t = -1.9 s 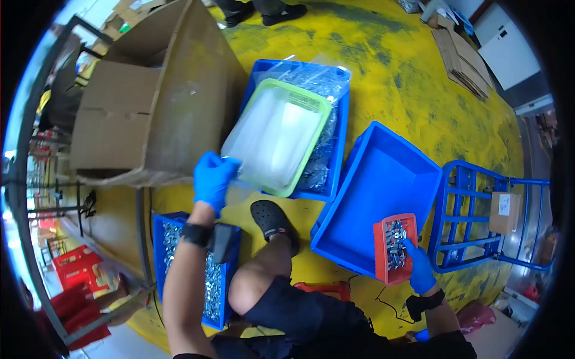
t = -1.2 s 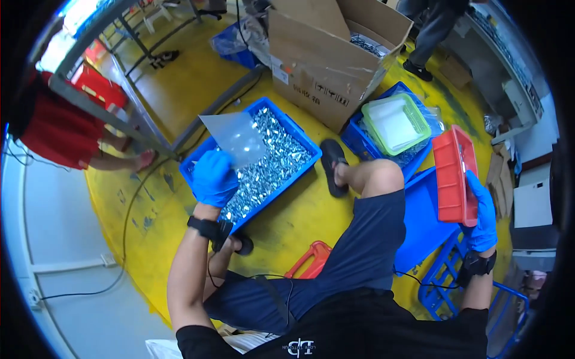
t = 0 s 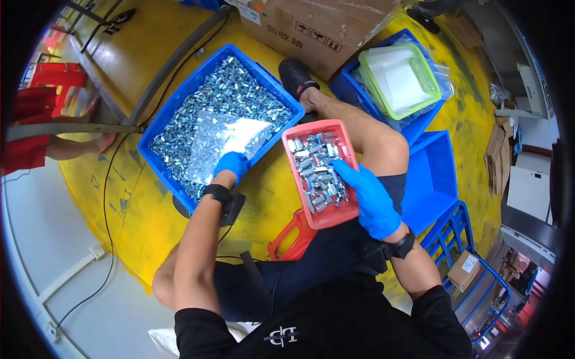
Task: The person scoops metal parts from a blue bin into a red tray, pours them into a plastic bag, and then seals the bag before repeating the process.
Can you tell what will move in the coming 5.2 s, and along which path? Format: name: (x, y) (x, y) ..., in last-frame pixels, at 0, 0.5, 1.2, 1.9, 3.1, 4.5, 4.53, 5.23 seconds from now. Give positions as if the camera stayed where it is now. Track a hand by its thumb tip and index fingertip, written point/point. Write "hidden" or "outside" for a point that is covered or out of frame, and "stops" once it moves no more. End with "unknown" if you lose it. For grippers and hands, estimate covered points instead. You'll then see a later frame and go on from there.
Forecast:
red plastic tray: (322, 173) (268, 174) (254, 173) (250, 191) hidden (220, 85) (220, 86) (240, 109)
clear plastic bag: (229, 144) (206, 157) (205, 163) (215, 159) (194, 180) (184, 145) stops
left hand: (247, 164)/(246, 166) (225, 181)/(222, 176) (230, 174)/(225, 171) (219, 172)/(217, 173) (174, 169)/(179, 170) (242, 142)/(221, 132) (240, 139)/(218, 131) (232, 113)/(225, 114)
right hand: (341, 164)/(326, 164) (278, 165)/(270, 168) (262, 165)/(257, 165) (253, 186)/(277, 165) (187, 149)/(190, 146) (234, 81)/(226, 71) (234, 84)/(227, 75) (245, 117)/(250, 108)

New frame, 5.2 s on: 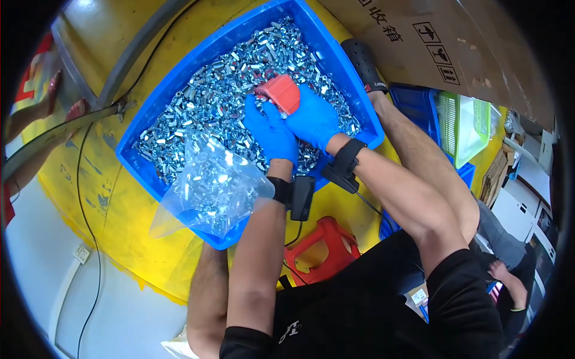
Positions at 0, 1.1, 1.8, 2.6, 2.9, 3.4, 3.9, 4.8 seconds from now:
red plastic tray: (279, 94) (257, 200) (255, 228) (240, 210) (209, 235) (310, 97) (298, 104) (294, 104)
clear plastic bag: (214, 188) (198, 195) (209, 154) (211, 172) (203, 184) (210, 178) stops
left hand: (270, 102)/(254, 96) (177, 199)/(196, 192) (243, 190)/(245, 190) (233, 203)/(254, 204) (214, 199)/(231, 198) (278, 197)/(265, 186) (281, 173)/(253, 149) (301, 105)/(279, 93)
right hand: (288, 111)/(294, 95) (294, 183)/(273, 162) (291, 213)/(275, 200) (204, 180)/(214, 161) (183, 204)/(187, 175) (328, 104)/(329, 69) (314, 119)/(311, 103) (302, 120)/(301, 102)

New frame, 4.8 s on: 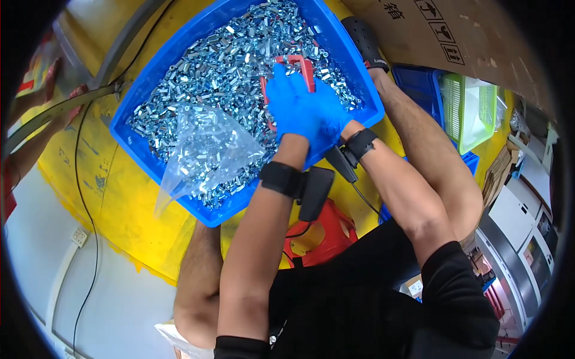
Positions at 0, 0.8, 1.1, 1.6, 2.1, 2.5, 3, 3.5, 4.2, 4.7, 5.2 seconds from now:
red plastic tray: (289, 79) (288, 134) (267, 175) (260, 154) (240, 148) (240, 153) (315, 86) (315, 98) stops
clear plastic bag: (207, 153) (200, 151) (196, 151) (201, 156) (192, 155) (187, 155) (209, 160) (208, 158) (188, 121) (413, 317) (461, 281)
left hand: (297, 78)/(274, 68) (213, 190)/(194, 170) (209, 186)/(204, 172) (234, 197)/(238, 192) (229, 192)/(232, 187) (224, 189)/(228, 184) (189, 187)/(166, 177) (207, 172)/(198, 176) (142, 190)/(135, 176) (138, 151)/(107, 126) (303, 150)/(306, 109)
right hand: (298, 95)/(297, 78) (327, 141)/(314, 130) (300, 181)/(277, 156) (264, 149)/(250, 132) (208, 137)/(225, 114) (260, 156)/(254, 130) (335, 84)/(326, 59) (223, 152)/(245, 147) (208, 140)/(209, 133) (443, 350)/(449, 333) (472, 257)/(468, 252)

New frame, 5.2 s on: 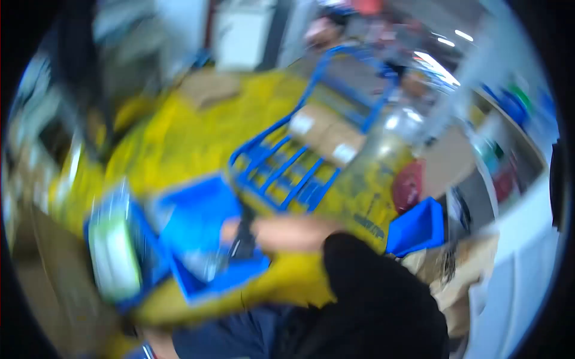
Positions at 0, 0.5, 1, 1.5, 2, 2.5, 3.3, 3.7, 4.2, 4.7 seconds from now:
red plastic tray: outside outside outside outside outside (167, 356) outside outside outside outside
clear plastic bag: (198, 256) (201, 244) (184, 214) stops
left hand: outside outside outside (240, 340)/(238, 345) (218, 345)/(218, 344) outside outside outside outside outside
right hand: (183, 234)/(185, 240) (204, 235)/(214, 233) (189, 203)/(194, 203) (200, 190)/(194, 177) (98, 311)/(102, 309) (156, 349)/(153, 344) outside outside outside (124, 259)/(125, 257)

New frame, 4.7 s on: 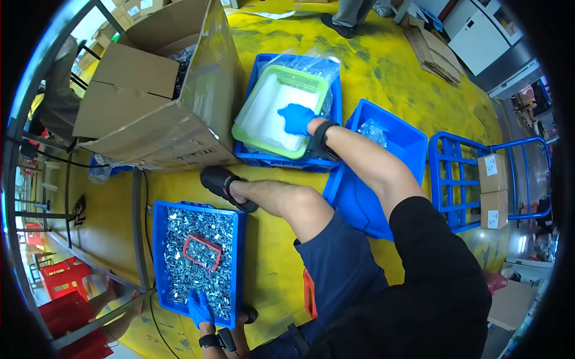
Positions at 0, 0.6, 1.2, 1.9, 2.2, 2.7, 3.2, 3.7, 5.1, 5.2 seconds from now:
clear plastic bag: (279, 112) (276, 112) (227, 203) (169, 276) (186, 294) (225, 291) (198, 287) (210, 273) (207, 284) (207, 280)
left hand: (202, 294)/(192, 290) (209, 295)/(203, 290) (203, 290)/(183, 281) (195, 312)/(177, 310) (202, 306)/(201, 303) (221, 295)/(222, 291) (207, 300)/(210, 304) (206, 298)/(206, 299) (183, 303)/(191, 308) (183, 301)/(191, 307)
right hand: (283, 122)/(284, 121) (301, 129)/(300, 125) (231, 182)/(224, 171) (116, 225)/(121, 232) (167, 293)/(178, 286) (220, 281)/(222, 279) (227, 296)/(236, 296) (224, 292)/(226, 284) (201, 236)/(206, 240) (203, 213)/(208, 216)

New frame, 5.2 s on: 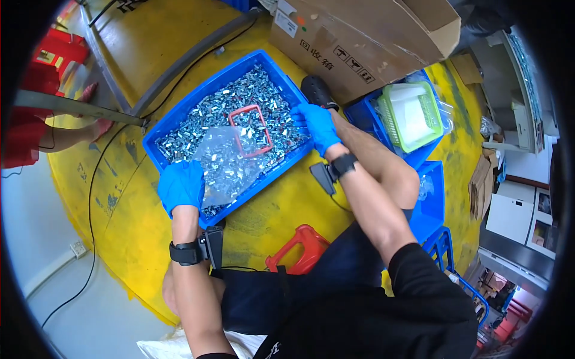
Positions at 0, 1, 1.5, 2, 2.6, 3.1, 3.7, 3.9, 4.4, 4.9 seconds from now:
red plastic tray: (251, 131) (241, 135) (255, 116) (246, 164) (222, 146) (238, 119) (264, 82) (247, 89) (243, 110) (248, 126)
clear plastic bag: (226, 163) (218, 155) (222, 148) (221, 143) (207, 149) (189, 166) (191, 150) (187, 158) stops
left hand: (191, 163)/(187, 176) (193, 170)/(192, 183) (193, 157)/(194, 169) (206, 147)/(207, 158) (193, 157)/(197, 159) (175, 172)/(180, 178) (212, 167)/(202, 171) (237, 183)/(220, 172) (244, 179)/(220, 170) (251, 163)/(226, 162)
right hand: (298, 108)/(294, 113) (246, 122)/(254, 131) (274, 93)/(267, 102) (258, 136)/(255, 141) (209, 128)/(216, 123) (183, 148)/(189, 143) (270, 84)/(275, 86) (261, 101)/(270, 90) (265, 124)/(261, 111) (263, 145)/(268, 132)

